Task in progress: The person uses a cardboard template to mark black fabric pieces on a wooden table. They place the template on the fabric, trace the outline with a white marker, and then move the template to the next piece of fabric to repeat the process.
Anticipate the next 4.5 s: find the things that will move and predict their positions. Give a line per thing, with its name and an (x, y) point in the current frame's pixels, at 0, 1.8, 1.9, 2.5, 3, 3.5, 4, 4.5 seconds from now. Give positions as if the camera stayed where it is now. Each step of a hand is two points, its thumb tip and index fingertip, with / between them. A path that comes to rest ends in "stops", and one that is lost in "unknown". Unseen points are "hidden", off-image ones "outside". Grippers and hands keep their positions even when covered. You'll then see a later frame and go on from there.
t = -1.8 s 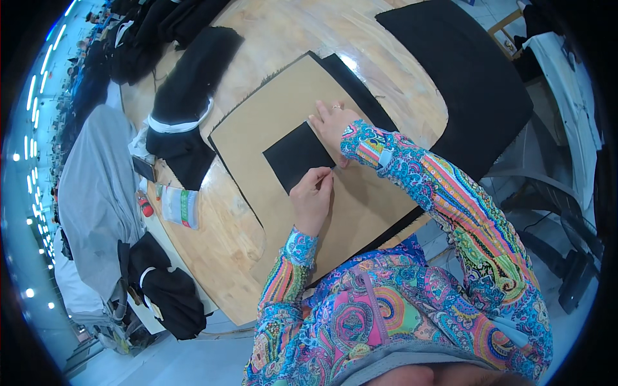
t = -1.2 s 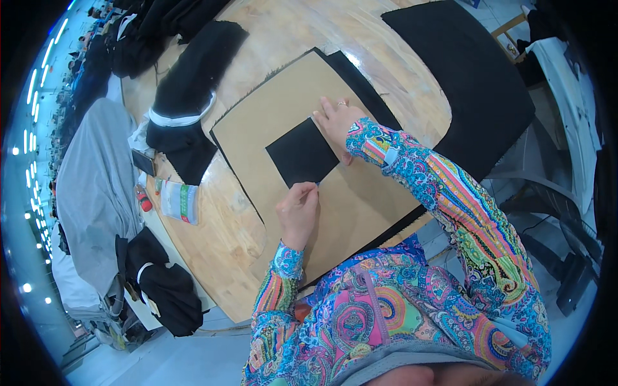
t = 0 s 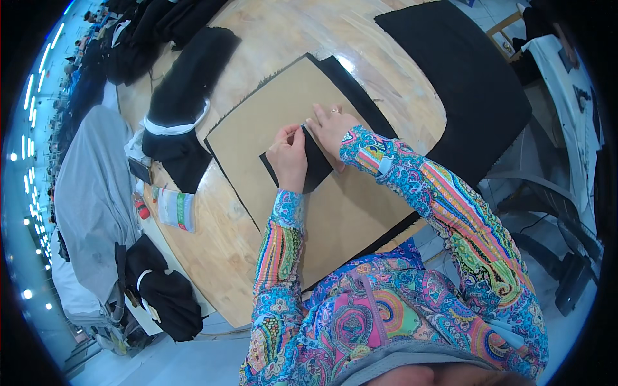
brown cardboard template with pocket cutout: (325, 189) (325, 189) (325, 189) (325, 189) (330, 185) (327, 189) (290, 219) (275, 292)
thin white marker pen: (298, 130) (316, 149) (327, 171) (275, 233) (282, 221) (283, 222) (257, 235) (260, 233)
left hand: (298, 129)/(297, 128) (313, 148)/(312, 146) (327, 172)/(327, 171) (279, 218)/(268, 209) (287, 215)/(273, 203) (286, 215)/(273, 204) (261, 217)/(246, 213) (221, 236)/(214, 237)
right hand: (347, 167)/(312, 118) (348, 166)/(313, 118) (349, 167)/(311, 118) (357, 140)/(361, 98) (364, 128)/(374, 99) (375, 134)/(361, 107) (372, 241)/(345, 247) (350, 282)/(318, 290)

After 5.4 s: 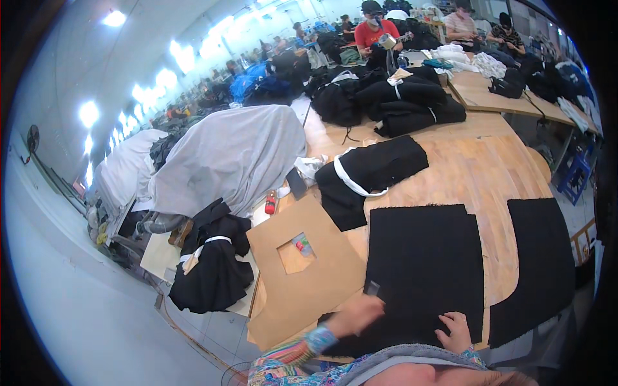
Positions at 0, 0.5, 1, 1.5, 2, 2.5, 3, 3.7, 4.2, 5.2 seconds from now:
thin white marker pen: (372, 291) (413, 328) (400, 330) (397, 330) (373, 322) (359, 320) (348, 273) (507, 170) (506, 307) (499, 311)
black fabric piece: (420, 280) (420, 280) (423, 279) (423, 280) (421, 283) (426, 283) (524, 298) (563, 172) (543, 272) (539, 269)
left hand: (373, 313)/(372, 307) (398, 348)/(405, 341) (393, 344)/(395, 342) (387, 348)/(392, 342) (381, 329)/(379, 322) (364, 328)/(367, 321) (351, 307)/(347, 294) (522, 166)/(515, 169) (508, 306)/(509, 307) (501, 313)/(502, 306)
right hand: (439, 333)/(443, 319) (433, 341)/(435, 329) (427, 352)/(429, 334) (431, 342)/(431, 337) (434, 334)/(437, 332) (441, 334)/(439, 330) (569, 296)/(567, 295) unknown

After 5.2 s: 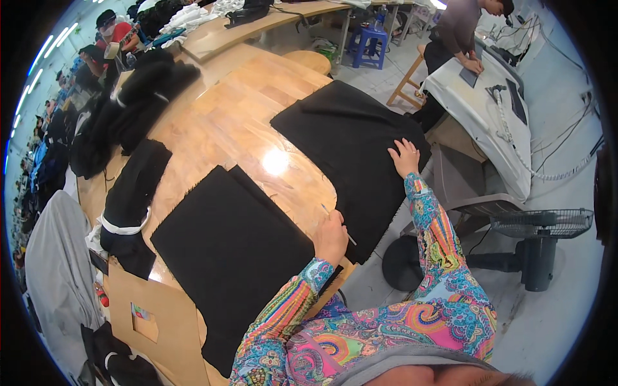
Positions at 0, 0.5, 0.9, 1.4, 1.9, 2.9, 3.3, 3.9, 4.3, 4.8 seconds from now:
thin white marker pen: (340, 226) (336, 233) (344, 227) (342, 231) (334, 226) (350, 233) (354, 235) (276, 276) (212, 332) (215, 342)
black fabric piece: (359, 154) (358, 153) (355, 149) (344, 139) (353, 145) (364, 148) (365, 152) (356, 153) stops
left hand: (345, 225)/(339, 221) (336, 234)/(333, 228) (354, 243)/(350, 236) (353, 243)/(350, 237) (349, 242)/(347, 236) (357, 250)/(356, 244) (353, 252)/(356, 249) (289, 271)/(285, 266) (213, 315)/(211, 315) (219, 336)/(209, 333)
right hand: (389, 151)/(396, 142) (389, 152)/(396, 144) (365, 112)/(365, 110) (358, 103)/(362, 98) (404, 139)/(407, 134) (418, 148)/(422, 148) (422, 151)/(427, 151) (335, 172)/(340, 148) (309, 149)/(315, 133) (289, 249)/(284, 229)

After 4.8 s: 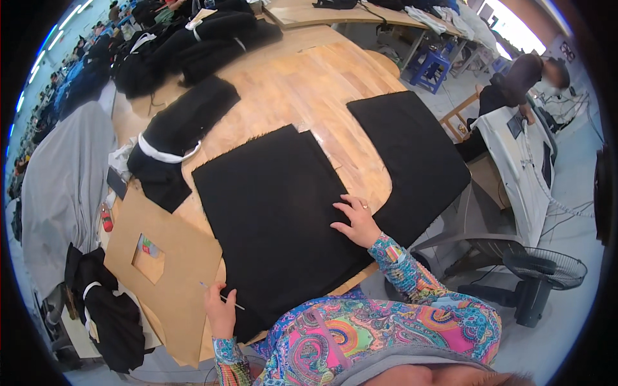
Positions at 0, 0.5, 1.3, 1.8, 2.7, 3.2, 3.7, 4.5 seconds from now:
thin white marker pen: (224, 298) (171, 304) (212, 321) (201, 321) (259, 191) (261, 195) (260, 201) (131, 301)
left hand: (230, 293)/(220, 287) (175, 298)/(163, 297) (217, 314)/(210, 316) (210, 316)/(201, 315) (269, 187)/(256, 182) (274, 192)/(260, 187) (273, 198)/(260, 192) (136, 288)/(130, 297)
right hand: (336, 223)/(338, 204) (314, 266)/(314, 233) (308, 282)/(304, 253) (303, 286)/(299, 256) (304, 271)/(307, 240) (298, 242)/(313, 204) unknown

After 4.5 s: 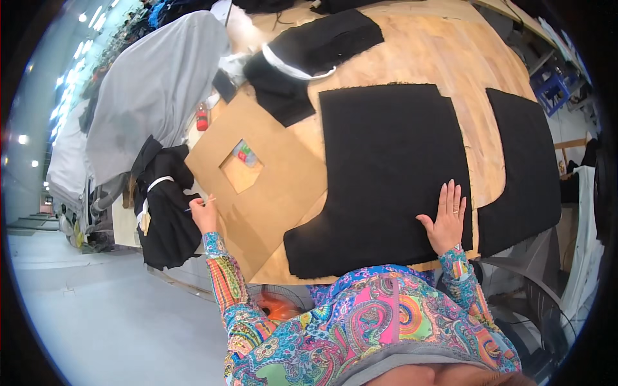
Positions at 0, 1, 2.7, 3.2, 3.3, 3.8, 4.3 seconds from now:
brown cardboard template with pocket cutout: (256, 193) (153, 105) (383, 200) (391, 195) (391, 195) (392, 192) (390, 190)
thin white marker pen: (202, 205) (121, 232) hidden (411, 91) (411, 90) (414, 89) (409, 88)
left hand: (212, 193)/(202, 200) (113, 205)/(113, 211) (400, 99)/(401, 95) (417, 91)/(417, 87) stops
right hand: (419, 215)/(446, 185) (421, 217)/(448, 185) (416, 261)/(417, 243) (415, 263)/(417, 244) (415, 262)/(417, 244) stops

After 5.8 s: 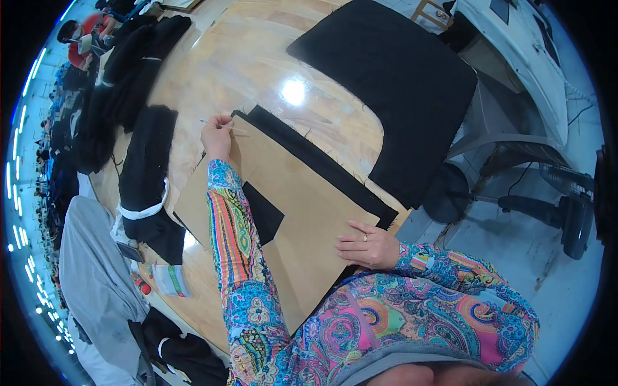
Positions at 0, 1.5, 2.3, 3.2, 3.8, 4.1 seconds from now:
brown cardboard template with pocket cutout: (284, 232) (293, 224) (294, 229) stops
thin white marker pen: (226, 129) (230, 126) (233, 193) (232, 192) (215, 224) (216, 221)
left hand: (231, 122)/(229, 119) (233, 122)/(229, 119) (238, 183)/(240, 176) (237, 188)/(237, 186) (222, 216)/(222, 215) (222, 215)/(222, 214)
right hand: (349, 262)/(342, 254) (337, 215)/(314, 192) (289, 187)/(268, 178) (319, 196)/(267, 177) (326, 196)/(269, 177) (325, 197)/(269, 177)

